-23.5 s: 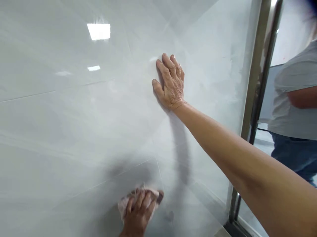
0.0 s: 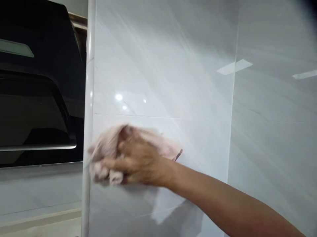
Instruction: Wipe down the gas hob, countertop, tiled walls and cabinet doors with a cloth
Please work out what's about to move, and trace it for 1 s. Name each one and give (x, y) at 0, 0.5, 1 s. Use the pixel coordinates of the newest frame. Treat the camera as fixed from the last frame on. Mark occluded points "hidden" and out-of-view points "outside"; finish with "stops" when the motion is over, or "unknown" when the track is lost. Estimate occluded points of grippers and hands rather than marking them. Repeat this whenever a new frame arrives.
pink cleaning cloth: hidden (133, 83) (182, 89)

